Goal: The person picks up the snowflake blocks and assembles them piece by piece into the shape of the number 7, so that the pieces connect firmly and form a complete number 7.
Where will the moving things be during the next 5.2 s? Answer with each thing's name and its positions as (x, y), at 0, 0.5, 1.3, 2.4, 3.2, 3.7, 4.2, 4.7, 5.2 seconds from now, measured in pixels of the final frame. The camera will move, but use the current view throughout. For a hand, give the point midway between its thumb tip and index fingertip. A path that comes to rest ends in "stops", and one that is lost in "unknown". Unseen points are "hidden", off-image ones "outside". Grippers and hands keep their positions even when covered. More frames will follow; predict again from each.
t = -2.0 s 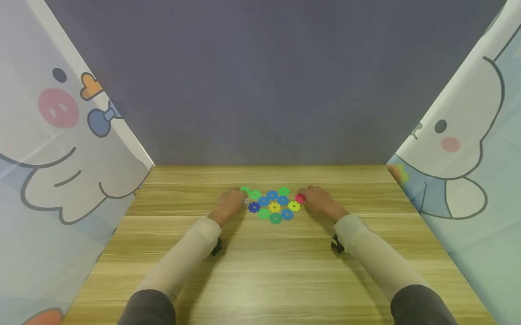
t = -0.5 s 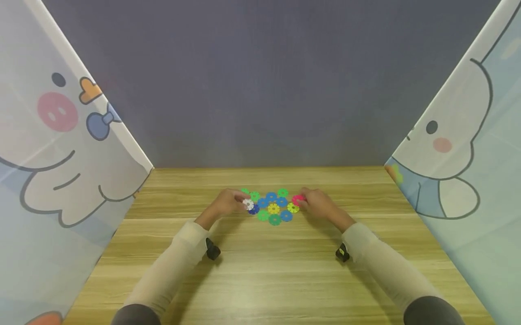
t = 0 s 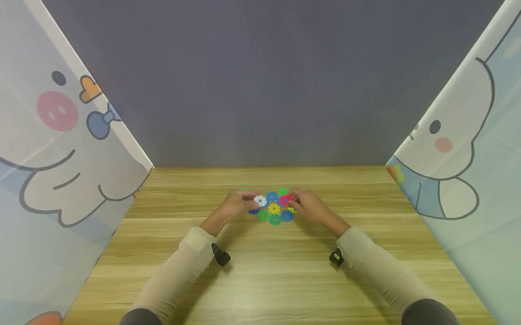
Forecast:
white snowflake block: (260, 201) (267, 201) (269, 204) (271, 204) (273, 207) (272, 203) (268, 203) stops
left hand: (258, 202) (267, 203) (268, 205) (271, 205) (271, 209) (273, 204) (268, 205) stops

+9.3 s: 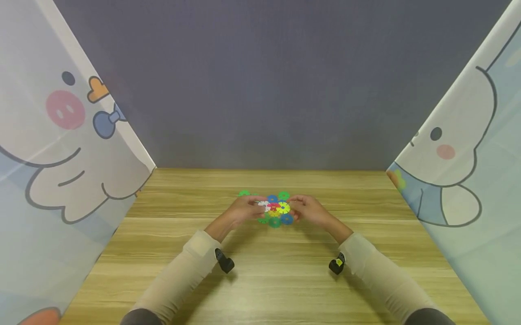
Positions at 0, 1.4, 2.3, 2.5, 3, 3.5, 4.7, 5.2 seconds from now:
blue snowflake block: (287, 219) (286, 219) (292, 207) (292, 205) (289, 203) (286, 205) stops
right hand: (288, 205) (286, 223) (293, 208) (293, 206) (290, 209) (287, 212) stops

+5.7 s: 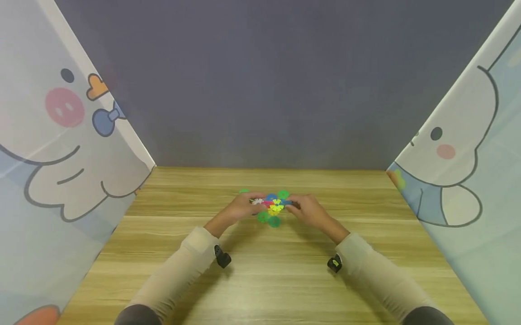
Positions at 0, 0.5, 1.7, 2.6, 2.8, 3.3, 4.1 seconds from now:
pink snowflake block: (268, 204) (266, 204) (259, 205) stops
yellow snowflake block: (277, 206) (275, 206) (266, 207) stops
blue snowflake block: (286, 203) (284, 204) (276, 205) (273, 207) stops
right hand: (286, 211) (283, 212) (283, 207) (277, 226) stops

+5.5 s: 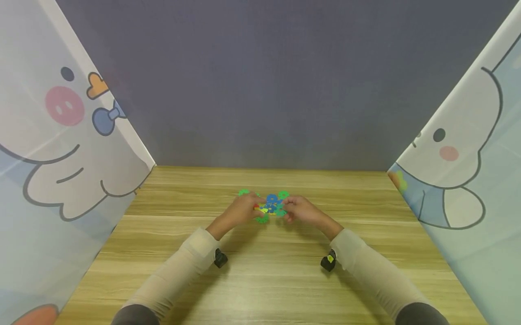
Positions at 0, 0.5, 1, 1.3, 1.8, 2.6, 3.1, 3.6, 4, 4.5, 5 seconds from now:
white snowflake block: hidden hidden hidden hidden hidden (258, 233) (264, 239) (267, 246) stops
pink snowflake block: (256, 208) (257, 207) (257, 206) (258, 206) (258, 207) (265, 225) (268, 231) (269, 237) stops
yellow snowflake block: (264, 210) (265, 209) (266, 208) (264, 207) (267, 209) (273, 219) (273, 223) (271, 227) (267, 226) stops
teal green snowflake block: (280, 210) (280, 210) (280, 210) (280, 209) (283, 209) (284, 207) (281, 210) (275, 211) (270, 210) stops
left hand: (264, 213) (265, 210) (266, 210) (264, 210) (263, 208) (272, 211) (274, 214) (272, 212) (267, 211) stops
right hand: (282, 210) (281, 210) (280, 208) (281, 208) (284, 206) (282, 204) (277, 205) (272, 205) (277, 202) (283, 206) (284, 206)

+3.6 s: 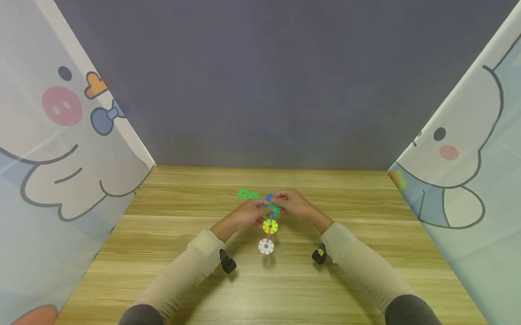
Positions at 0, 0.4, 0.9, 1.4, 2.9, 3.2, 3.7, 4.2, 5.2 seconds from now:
pink snowflake block: (269, 237) (266, 236) (266, 237) (266, 237) (266, 234) (267, 232) (267, 232) (266, 230) (261, 229)
yellow snowflake block: (270, 227) (266, 226) (266, 227) (266, 227) (265, 224) (267, 222) (267, 222) (265, 220) (260, 220)
blue snowflake block: (272, 217) (267, 216) (267, 217) (267, 217) (266, 214) (267, 212) (267, 212) (266, 211) (261, 210)
teal green snowflake block: (274, 210) (269, 210) (268, 210) (268, 211) (266, 207) (266, 205) (266, 206) (265, 203) (261, 203)
blue snowflake block: hidden (280, 204) (281, 203) (282, 203) (277, 206) (276, 205) (275, 204) (273, 202) (269, 203)
left hand: (272, 211) (266, 210) (265, 211) (265, 211) (264, 209) (265, 209) (264, 206) (264, 204) (259, 205)
right hand: (271, 205) (277, 201) (282, 206) (284, 206) (277, 213) (277, 213) (275, 211) (274, 210) (283, 193)

